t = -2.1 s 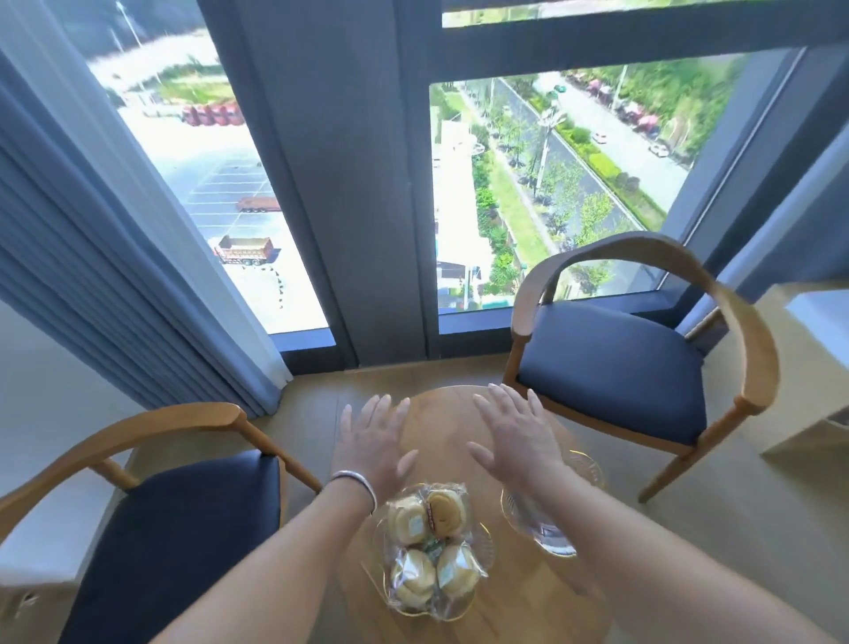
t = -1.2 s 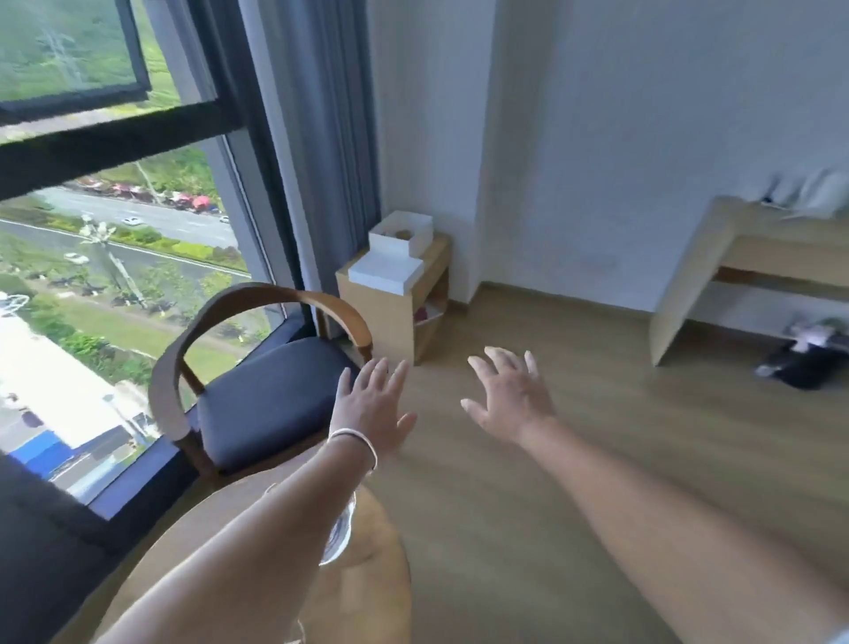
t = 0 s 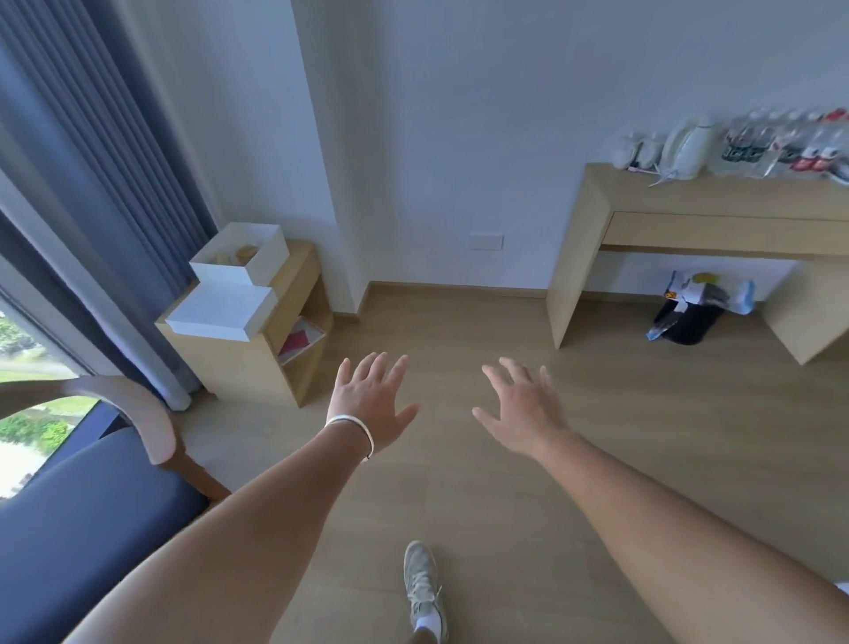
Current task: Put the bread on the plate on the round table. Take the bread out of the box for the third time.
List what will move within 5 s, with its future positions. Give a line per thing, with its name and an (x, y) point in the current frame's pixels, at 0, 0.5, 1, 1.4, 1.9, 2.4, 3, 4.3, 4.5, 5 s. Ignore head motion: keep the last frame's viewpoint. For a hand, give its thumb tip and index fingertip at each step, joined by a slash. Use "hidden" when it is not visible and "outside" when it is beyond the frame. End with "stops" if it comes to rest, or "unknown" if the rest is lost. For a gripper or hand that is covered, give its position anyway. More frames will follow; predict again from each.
wrapped pale bread: hidden hidden hidden (221, 267) (221, 267) (221, 267) (221, 267) (221, 259) (213, 238) (154, 223)
wrapped golden bread: hidden hidden hidden (244, 254) (244, 254) (244, 254) (244, 254) (243, 253) (233, 237) (161, 214)
left hand: (418, 398)/(402, 350) (411, 270)/(400, 238) (393, 224)/(381, 201) (390, 186)/(378, 168) (362, 168)/(350, 152) (279, 170)/(262, 159) (207, 182)/(180, 180) (225, 262)/(213, 257) (215, 243)/(200, 236) (167, 228)/(137, 221)
right hand: (474, 404)/(486, 363) (451, 283)/(460, 257) (422, 225)/(428, 206) (419, 189)/(422, 175) (383, 170)/(383, 157) (301, 166)/(294, 157) (226, 180)/(208, 175) (250, 255)/(228, 252) (239, 238)/(218, 236) (173, 213)/(136, 213)

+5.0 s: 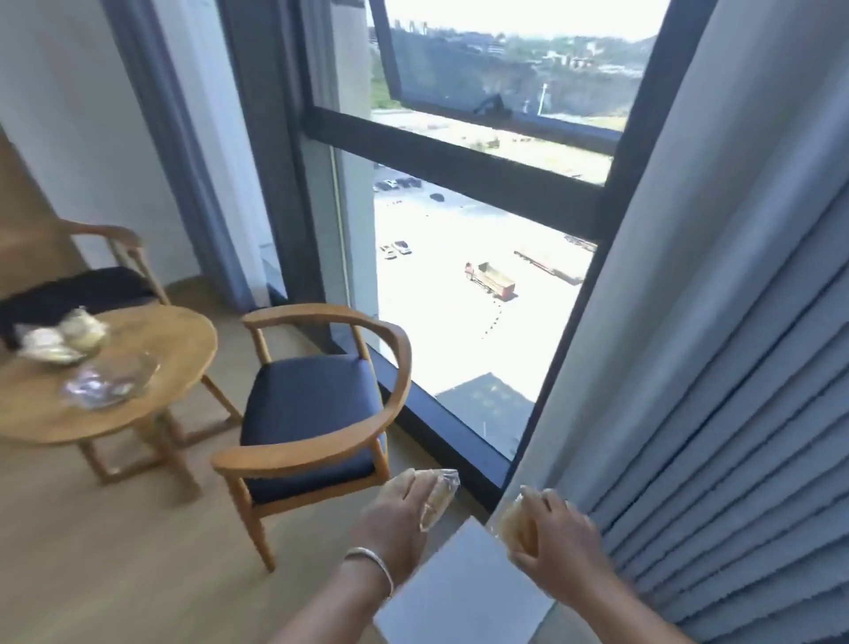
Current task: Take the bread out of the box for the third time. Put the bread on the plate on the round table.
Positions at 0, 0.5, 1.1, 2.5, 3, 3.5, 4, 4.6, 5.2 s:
wrapped pale bread: (436, 498) outside outside outside outside outside (15, 284) (88, 331) (80, 389)
wrapped golden bread: (519, 527) (113, 611) outside outside outside outside (55, 288) (102, 344) (96, 404)
left hand: (423, 518)/(438, 472) outside outside outside outside outside outside/(17, 269) (69, 328)/(95, 317) (65, 384)/(73, 382)
right hand: (507, 549)/(518, 484) (118, 642)/(99, 558) outside outside outside outside (40, 296)/(63, 275) (79, 348)/(122, 322) (75, 388)/(112, 390)

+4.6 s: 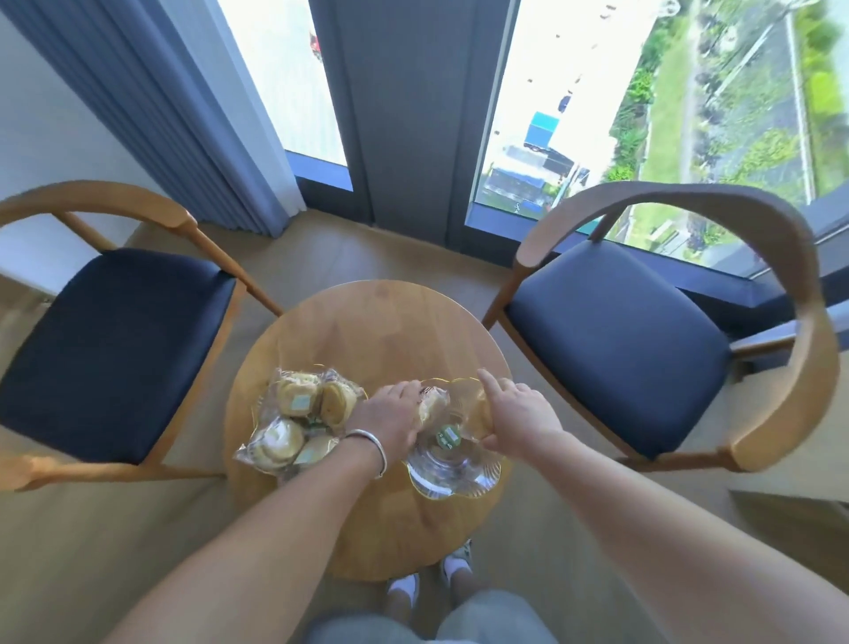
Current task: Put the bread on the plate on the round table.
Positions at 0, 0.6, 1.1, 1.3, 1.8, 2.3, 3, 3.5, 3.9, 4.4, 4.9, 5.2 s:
wrapped pale bread: (427, 406) (444, 476) (433, 462) (427, 465) stops
wrapped golden bread: (483, 414) (470, 475) (465, 459) (474, 464) stops
left hand: (412, 421)/(416, 381) (434, 480)/(442, 472) (430, 474)/(424, 432) (429, 407)/(424, 361) (637, 350)/(679, 274) outside outside outside outside outside outside outside
right hand: (478, 442)/(481, 368) (448, 476)/(459, 444) (449, 465)/(452, 411) (460, 417)/(472, 366) (677, 381)/(772, 321) outside outside outside outside outside outside outside

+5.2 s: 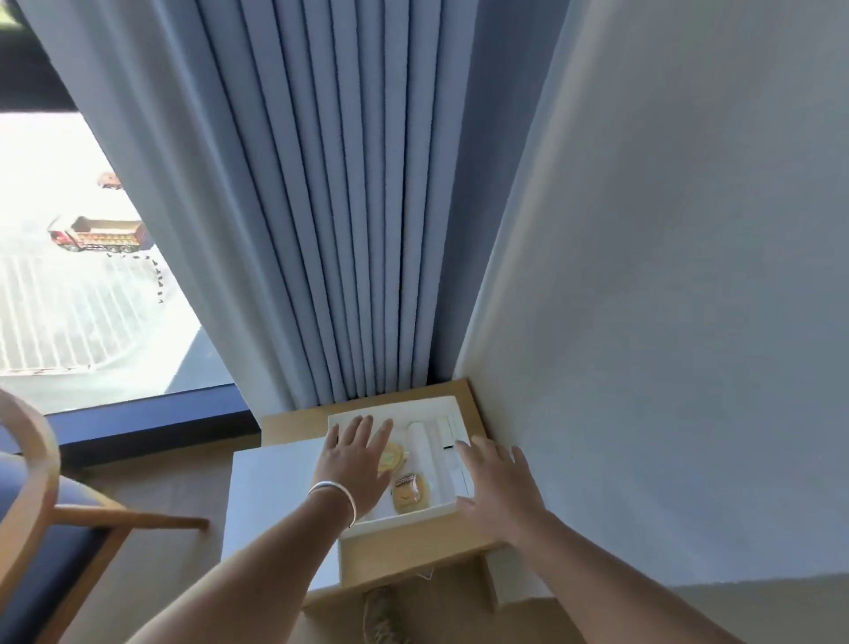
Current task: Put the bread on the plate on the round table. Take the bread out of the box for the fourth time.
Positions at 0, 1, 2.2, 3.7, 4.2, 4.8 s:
wrapped pale bread: (390, 458) (394, 462) (209, 388) hidden hidden hidden
wrapped golden bread: (409, 493) (401, 490) (296, 346) hidden hidden hidden
left hand: (394, 464)/(386, 413) (373, 469)/(392, 429) (215, 410)/(189, 354) unknown
right hand: (454, 492)/(458, 433) (403, 506)/(398, 467) (285, 366)/(293, 319) unknown

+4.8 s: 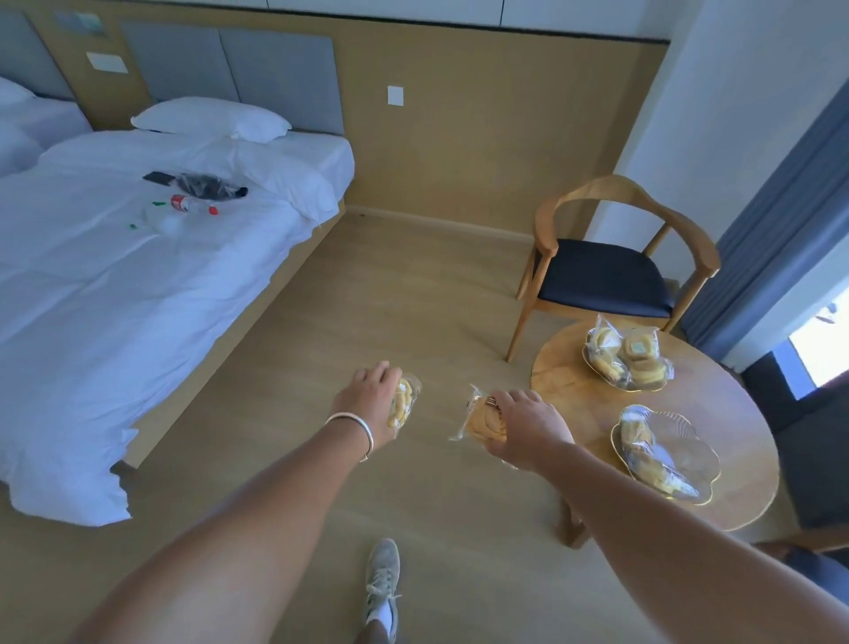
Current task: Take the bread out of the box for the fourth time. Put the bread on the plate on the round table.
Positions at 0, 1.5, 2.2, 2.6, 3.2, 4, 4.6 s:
wrapped pale bread: (401, 401) (644, 236) (754, 336) (716, 377) (705, 435) (690, 426) (696, 405)
wrapped golden bread: (486, 421) (678, 274) (773, 381) (739, 422) (708, 459) (693, 457) (711, 433)
left hand: (391, 428)/(395, 380) (627, 252)/(652, 227) (727, 339)/(786, 335) (690, 376)/(737, 382) (679, 439)/(720, 431) (672, 423)/(702, 421) (668, 387)/(706, 382)
right hand: (484, 437)/(489, 395) (668, 282)/(694, 266) (748, 380)/(804, 385) (721, 422)/(768, 430) (703, 464)/(729, 463) (691, 464)/(715, 451) (690, 435)/(736, 438)

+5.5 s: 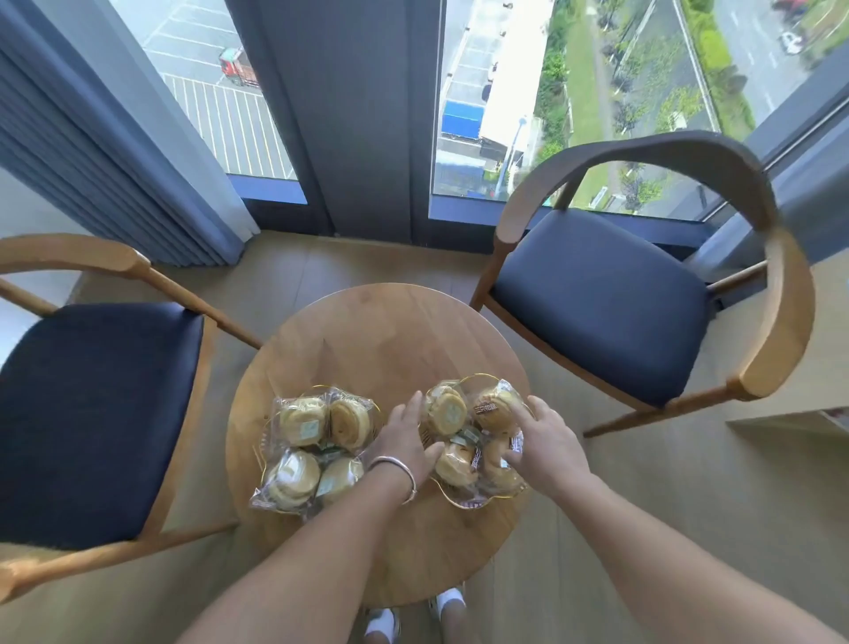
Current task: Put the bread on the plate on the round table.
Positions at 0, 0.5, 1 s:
left hand: (443, 442)/(415, 388) (460, 430)/(445, 388) (400, 445)/(376, 398)
right hand: (503, 449)/(507, 398) (488, 438)/(492, 393) (488, 451)/(492, 400)

